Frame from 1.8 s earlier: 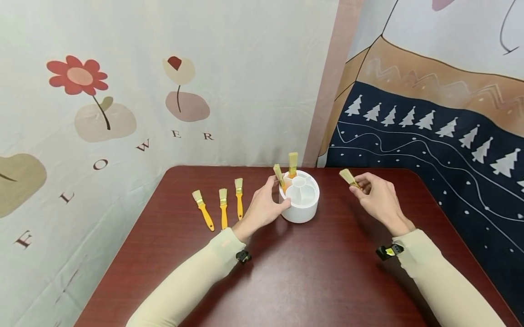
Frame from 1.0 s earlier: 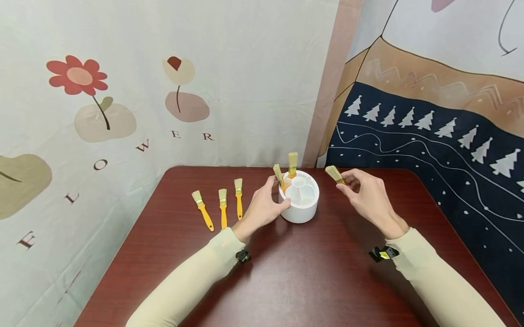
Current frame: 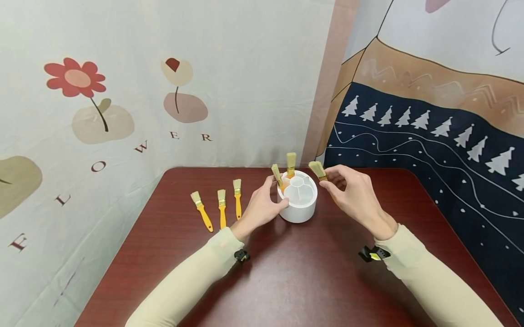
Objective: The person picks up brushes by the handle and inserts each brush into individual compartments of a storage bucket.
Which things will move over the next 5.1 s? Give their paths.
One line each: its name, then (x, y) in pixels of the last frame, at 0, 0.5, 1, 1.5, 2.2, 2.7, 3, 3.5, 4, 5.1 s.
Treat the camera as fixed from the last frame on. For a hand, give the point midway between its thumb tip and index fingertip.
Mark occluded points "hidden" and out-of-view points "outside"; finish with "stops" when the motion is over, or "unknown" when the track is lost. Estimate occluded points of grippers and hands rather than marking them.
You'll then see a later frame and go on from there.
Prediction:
yellow-handled brush: (325, 181) (315, 183) (303, 179) (294, 176) (291, 183) (290, 193) (290, 197) (291, 196) (288, 195) (284, 193)
right hand: (315, 180) (305, 178) (293, 174) (287, 172) (285, 180) (285, 191) (286, 197) (285, 198) (283, 198) (292, 188)

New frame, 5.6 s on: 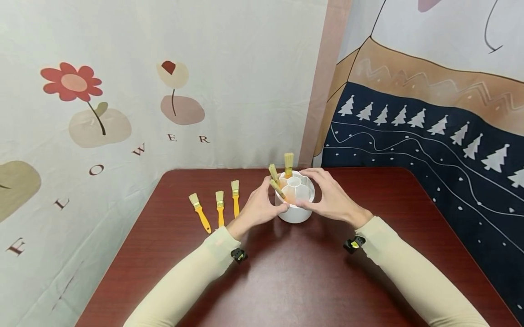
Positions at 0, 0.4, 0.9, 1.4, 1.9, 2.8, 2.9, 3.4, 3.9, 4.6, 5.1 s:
yellow-handled brush: (282, 193) (282, 193) (282, 193) (281, 192) (278, 189) (277, 187) (277, 187) (276, 186) (275, 183) (275, 179) (275, 178)
yellow-handled brush: (236, 199) (236, 199) (236, 199) (236, 199) (236, 199) (237, 200) (238, 201) (249, 202) (256, 203) stops
left hand: (275, 191) (275, 190) (275, 191) (275, 190) (260, 192) (235, 205) (237, 205) (243, 211) (248, 206) (249, 204) (247, 201)

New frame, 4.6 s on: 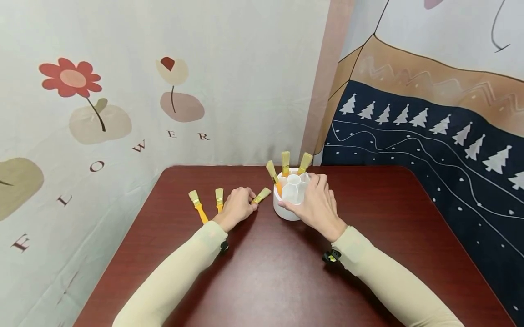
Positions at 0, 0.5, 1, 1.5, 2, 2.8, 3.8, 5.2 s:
yellow-handled brush: (254, 201) (253, 199) (252, 197) (250, 190) (247, 187) (258, 182) (270, 178) (275, 187)
left hand: (248, 202) (246, 199) (246, 197) (242, 193) (241, 185) (248, 178) (262, 176) (266, 187)

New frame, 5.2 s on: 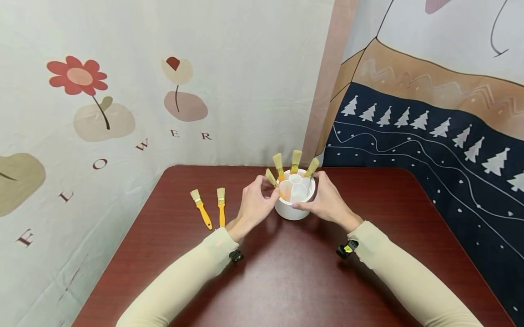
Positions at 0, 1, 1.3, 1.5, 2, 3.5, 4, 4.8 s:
yellow-handled brush: (222, 207) (222, 207) (222, 207) (222, 207) (222, 208) (234, 212) (243, 211) (247, 211)
left hand: (269, 187) (256, 189) (245, 190) (239, 192) (224, 200) (231, 208) (237, 211) (245, 210)

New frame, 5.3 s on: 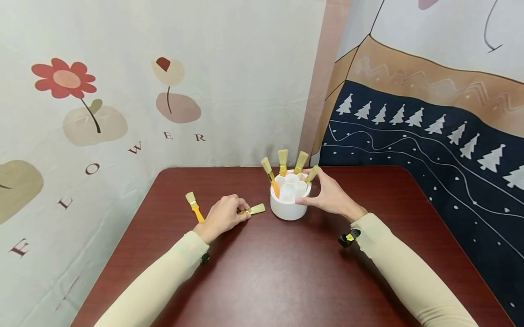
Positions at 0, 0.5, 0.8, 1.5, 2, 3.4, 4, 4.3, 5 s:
yellow-handled brush: (243, 213) (244, 208) (241, 204) (242, 195) (243, 193) (267, 176) (271, 182) (271, 185) (273, 187)
left hand: (242, 214) (241, 209) (239, 205) (238, 196) (240, 192) (257, 172) (261, 179) (262, 183) (264, 187)

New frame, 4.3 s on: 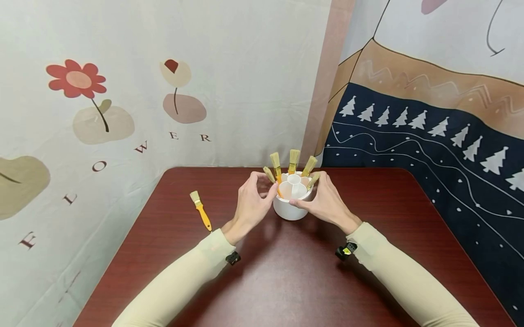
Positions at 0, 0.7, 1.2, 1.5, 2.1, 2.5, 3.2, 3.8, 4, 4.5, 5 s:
left hand: (266, 182) (268, 187) (266, 186) (264, 187) (242, 196) (223, 201) (199, 208) (196, 212) (196, 212) (198, 212) (200, 212)

